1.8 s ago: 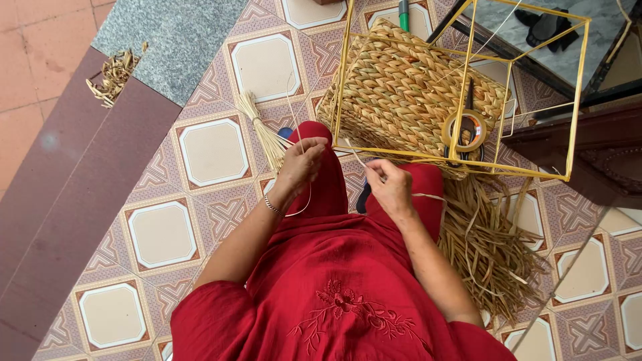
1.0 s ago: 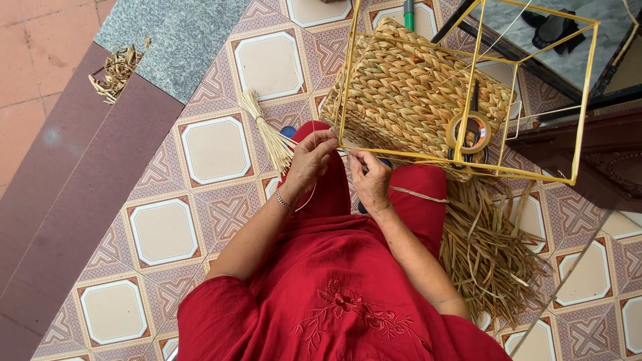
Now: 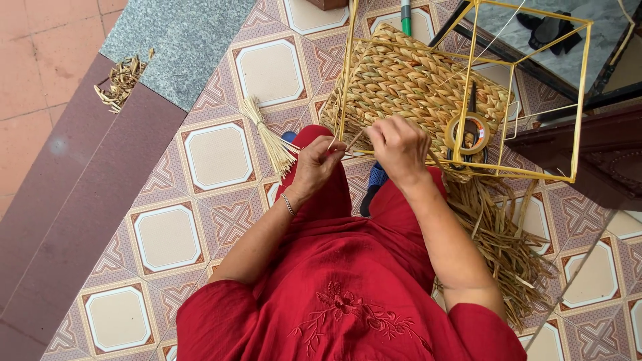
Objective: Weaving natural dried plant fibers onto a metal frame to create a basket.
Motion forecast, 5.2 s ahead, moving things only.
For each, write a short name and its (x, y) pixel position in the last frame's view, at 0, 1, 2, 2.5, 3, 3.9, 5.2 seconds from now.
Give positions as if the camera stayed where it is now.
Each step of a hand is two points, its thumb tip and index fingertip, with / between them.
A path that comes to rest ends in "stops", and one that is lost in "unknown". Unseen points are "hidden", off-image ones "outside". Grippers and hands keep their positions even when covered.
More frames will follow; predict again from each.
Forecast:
yellow metal basket frame: (463, 88) (462, 82) (451, 87) (451, 86) (450, 88) stops
flat tan dried fiber strand: (386, 128) (517, 116) (406, 107) (405, 106) (404, 108) (416, 156) (388, 215)
thin pale reed: (343, 100) (377, 72) (377, 76) (377, 74) (380, 80) stops
right hand: (370, 127)/(375, 128) (435, 108)/(444, 113) (488, 244)/(490, 243) (519, 283)/(520, 282) (555, 325)/(550, 323) (348, 195)/(348, 190) (345, 256)/(332, 268)

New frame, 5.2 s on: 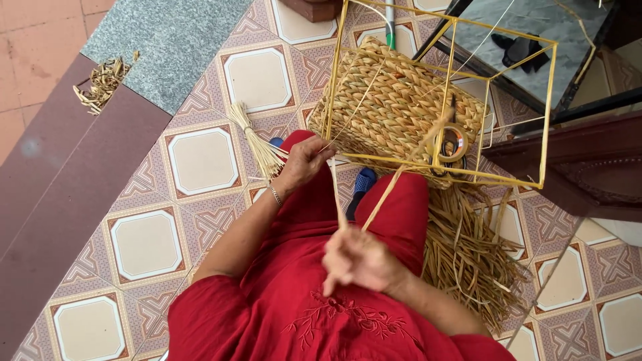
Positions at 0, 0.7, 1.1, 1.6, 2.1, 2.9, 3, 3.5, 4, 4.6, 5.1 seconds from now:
flat tan dried fiber strand: (379, 205) (406, 75) (450, 76) (454, 89) (393, 127) (344, 181) (346, 186) (354, 211) (369, 186) (389, 99) (411, 122)
thin pale reed: (371, 84) (373, 79) (369, 77) (375, 96) (370, 84) (245, 78) (247, 73) (341, 49) (352, 65) (356, 58) (343, 55)
left hand: (332, 152)/(332, 147) (332, 156)/(333, 144) (334, 153)/(336, 145) (334, 154)/(334, 150) (334, 154)/(334, 148) (250, 80)/(275, 89) (252, 66)/(278, 74) (349, 72)/(361, 61) (350, 132)/(345, 133) (346, 153)/(344, 146) (344, 153)/(349, 147)
right hand: (337, 244)/(324, 255) (414, 56)/(436, 50) (443, 94)/(459, 59) (447, 156)/(451, 157) (417, 133)/(428, 123) (343, 184)/(343, 182) (347, 190)/(348, 188) (351, 219)/(352, 213) (373, 192)/(369, 184) (389, 98)/(397, 93) (428, 132)/(426, 136)

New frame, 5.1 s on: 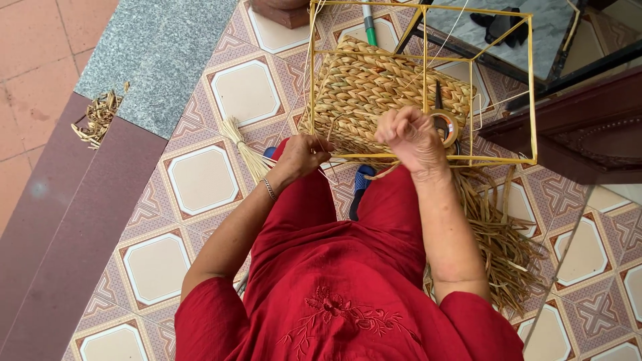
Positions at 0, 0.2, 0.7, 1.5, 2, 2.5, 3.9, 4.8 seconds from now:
flat tan dried fiber strand: (381, 118) (374, 118) (387, 123) (365, 112) (360, 115) (361, 115) (385, 160) (419, 159)
thin pale reed: (312, 60) (310, 61) (310, 61) (308, 62) (308, 64) (313, 63) (302, 60) (289, 66)
right hand: (399, 126)/(399, 129) (398, 140)/(389, 155) (412, 183)/(397, 185) (334, 157)/(359, 150) (333, 160)/(355, 147) (332, 159)/(353, 149) (363, 175)/(364, 161) (412, 172)/(409, 172)

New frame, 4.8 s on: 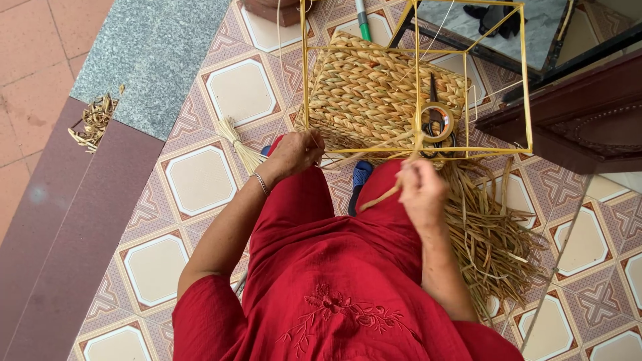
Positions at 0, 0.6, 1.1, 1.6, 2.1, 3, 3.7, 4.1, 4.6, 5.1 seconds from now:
flat tan dried fiber strand: (413, 152) (408, 46) (351, 93) (368, 163) (419, 110) (421, 66) (401, 61) (370, 173) (416, 107) (433, 46)
thin pale reed: (281, 62) (281, 58) (285, 61) (317, 59) (301, 62) (301, 58) (323, 63) (323, 63) (322, 62) (314, 66)
left hand: (319, 150)/(320, 149) (320, 151)/(321, 148) (323, 143)/(321, 143) (324, 160)/(329, 143) (330, 157)/(323, 148) (330, 158)/(327, 140) (331, 161)/(329, 156) (327, 157)/(329, 139) (330, 161)/(331, 145) (329, 158)/(336, 153)
right hand: (407, 166)/(404, 165) (359, 147)/(357, 145) (318, 190)/(324, 188) (369, 172)/(368, 180) (435, 106)/(431, 109) (441, 52)/(441, 58) (338, 179)/(341, 156) (351, 209)/(346, 213) (443, 53)/(424, 58) (357, 65)/(383, 57)

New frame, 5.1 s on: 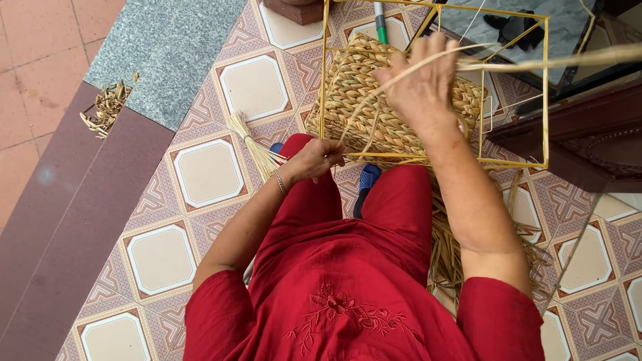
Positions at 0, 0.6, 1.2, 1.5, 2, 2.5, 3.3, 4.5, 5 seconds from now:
flat tan dried fiber strand: (456, 52) (385, 137) (379, 161) (383, 161) (374, 151) (375, 156) (401, 161) (401, 161) (414, 176)
thin pale reed: hidden hidden (279, 159) (283, 162) (293, 167) (367, 179) (472, 163) (190, 78) (351, 69)
left hand: (341, 157)/(348, 153) (302, 150)/(319, 130) (281, 161)/(279, 156) (283, 162)/(288, 160) (330, 200)/(340, 190) (344, 178)/(353, 165) (308, 157)/(316, 140) (314, 110)/(322, 112) (350, 138)/(349, 137)
right hand: (379, 66)/(404, 60) (359, 179)/(357, 177) (360, 182)/(357, 175) (361, 183)/(357, 175) (360, 186)/(363, 173) (379, 184)/(374, 179) (590, 202)/(587, 193) (380, 169)/(377, 158) (393, 189)/(394, 186)

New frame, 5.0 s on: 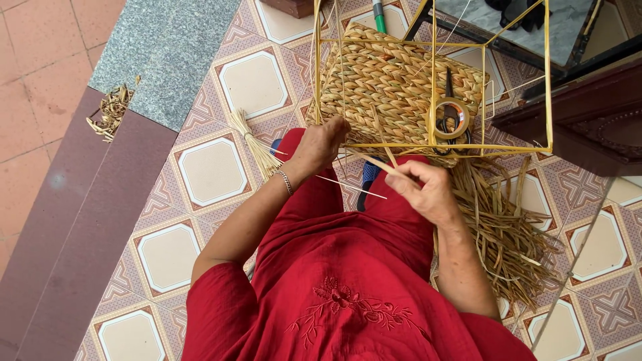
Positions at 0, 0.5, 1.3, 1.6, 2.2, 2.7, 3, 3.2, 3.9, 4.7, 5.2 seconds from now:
flat tan dried fiber strand: (391, 160) (411, 83) (408, 41) (401, 54) (417, 78) (347, 155) (353, 152) (357, 158) (390, 106) (456, 100) (370, 61)
thin pale reed: (341, 60) (335, 34) (298, 50) (330, 52) hidden hidden hidden hidden (350, 71) (357, 78) hidden
left hand: (345, 130)/(343, 130) (350, 144)/(345, 137) (345, 145)/(351, 139) (341, 145)/(343, 145) (343, 145)/(346, 144) (346, 144)/(348, 142) (343, 152)/(351, 136) (336, 150)/(350, 132) (349, 144)/(348, 139) (345, 149)/(351, 144) (343, 149)/(353, 139)
right hand: (389, 179)/(390, 176) (409, 83)/(417, 83) (364, 147)/(370, 154) (350, 171)/(351, 166) (345, 175)/(352, 148) (347, 169)/(354, 161) (354, 167)/(358, 166) (363, 176)/(365, 175) (385, 108)/(403, 108) (460, 115)/(463, 114) (367, 133)/(369, 136)

